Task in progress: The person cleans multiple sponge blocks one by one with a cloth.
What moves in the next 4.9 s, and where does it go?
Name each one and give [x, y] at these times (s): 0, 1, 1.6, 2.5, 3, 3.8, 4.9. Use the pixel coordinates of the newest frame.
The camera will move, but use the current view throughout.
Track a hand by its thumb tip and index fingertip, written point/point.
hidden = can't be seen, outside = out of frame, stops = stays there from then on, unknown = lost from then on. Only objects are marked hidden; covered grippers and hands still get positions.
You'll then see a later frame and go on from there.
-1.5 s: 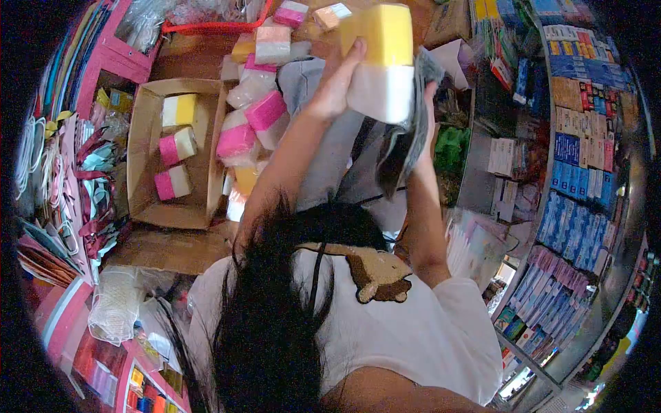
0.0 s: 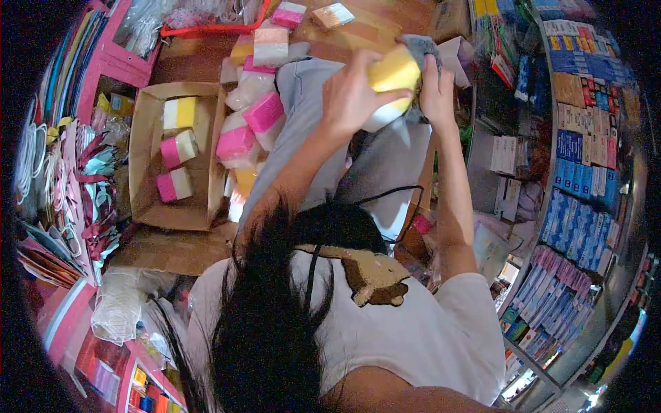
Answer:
yellow and white sponge block: [390, 87] [376, 72] [347, 92] [224, 45] [255, 76] stops
gray cloth: [419, 62] [450, 50] [348, 42] [330, 82] [328, 94] [307, 87] [306, 81]
left hand: [403, 92]/[371, 58] [354, 44]/[356, 35] [297, 32]/[350, 27] [200, 30]/[218, 20] [287, 66]/[265, 47] [199, 107]/[169, 104] [147, 131]/[160, 109]
right hand: [425, 59]/[417, 70] [483, 54]/[462, 27] [347, 63]/[346, 25] [336, 82]/[332, 50] [322, 113]/[328, 82] [301, 112]/[302, 80] [313, 97]/[308, 77]

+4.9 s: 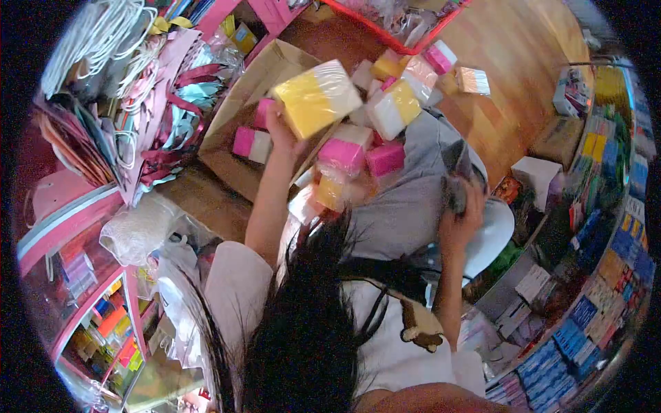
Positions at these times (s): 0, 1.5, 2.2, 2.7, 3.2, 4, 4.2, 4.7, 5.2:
yellow and white sponge block: [315, 98] [579, 249] [553, 256] [545, 246] [551, 216] [555, 213] [546, 231] [531, 256] [526, 285]
gray cloth: [458, 178] [588, 297] [602, 271] [592, 263] [587, 273] [539, 285] [583, 277] [586, 281] [573, 269]
left hand: [278, 101]/[299, 85] [567, 244]/[572, 226] [562, 251]/[566, 226] [557, 232]/[560, 210] [547, 225]/[547, 204] [542, 235]/[539, 210] [544, 237]/[541, 212] [548, 250]/[542, 220] [537, 290]/[542, 257]
right hand: [454, 194]/[462, 177] [570, 301]/[593, 289] [592, 271]/[604, 254] [588, 267]/[598, 249] [583, 281]/[584, 253] [543, 295]/[550, 263] [581, 284]/[576, 256] [579, 289]/[591, 272] [565, 283]/[567, 256]

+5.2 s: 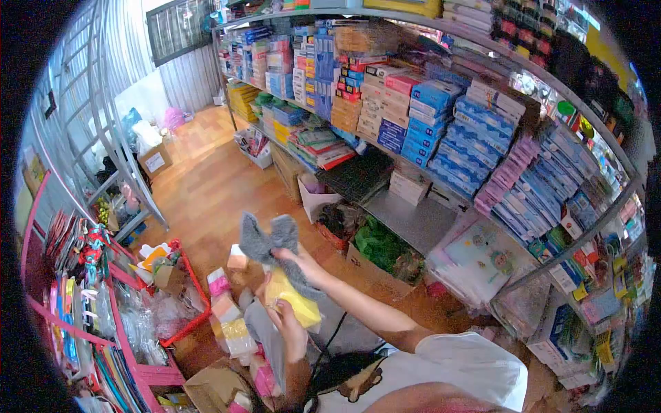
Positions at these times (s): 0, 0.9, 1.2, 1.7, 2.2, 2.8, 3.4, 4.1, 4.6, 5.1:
yellow and white sponge block: [290, 294] [272, 290] [254, 327] [252, 302] [246, 351] [211, 330] [232, 306] [232, 292] [226, 298] [225, 315]
gray cloth: [274, 246] [230, 324] [244, 292] [228, 331] [239, 326] [237, 307] [271, 340] [235, 314] [236, 311] [234, 335]
left hand: [271, 300]/[268, 283] [230, 309]/[238, 297] [229, 319]/[237, 308] [230, 330]/[240, 323] [231, 343]/[234, 336] [251, 336]/[208, 317] [246, 331]/[240, 320] [256, 329]/[230, 312] [253, 320]/[239, 299] [245, 341]/[235, 324]
right hand: [276, 260]/[270, 252] [241, 322]/[232, 300] [248, 306]/[238, 288] [242, 324]/[223, 305] [240, 332]/[226, 320] [232, 303]/[222, 310] [247, 286]/[231, 299] [253, 292]/[241, 288] [252, 286]/[235, 294] [249, 300]/[235, 307]

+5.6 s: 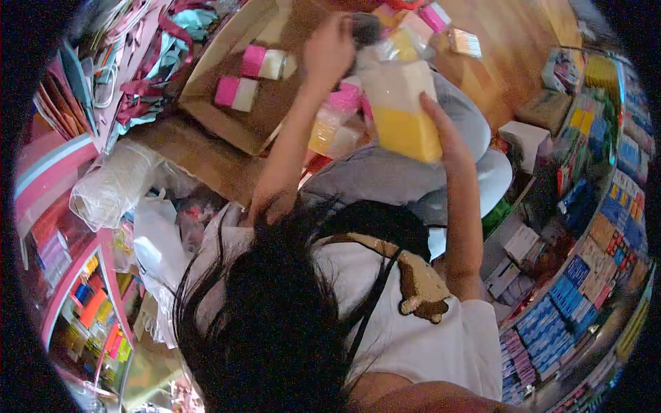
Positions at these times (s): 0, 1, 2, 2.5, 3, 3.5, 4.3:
yellow and white sponge block: [403, 110] [351, 75] [395, 100] stops
pink and white sponge block: [263, 62] [266, 57] [485, 119] [507, 153] [522, 178] [495, 176] [520, 193]
gray cloth: [362, 31] [253, 97] [511, 153] [537, 204] [528, 177] [513, 169] [513, 196]
left hand: [349, 25]/[349, 21] [280, 74]/[269, 74] [493, 185]/[527, 171] [521, 218]/[549, 209] [533, 177]/[550, 164] [553, 145]/[560, 136] [539, 170]/[556, 162]
right hand: [423, 91]/[405, 89] [348, 71]/[355, 47] [513, 145]/[500, 118] [533, 183]/[526, 162] [532, 189]/[525, 168] [517, 189]/[507, 171] [536, 204]/[529, 187]

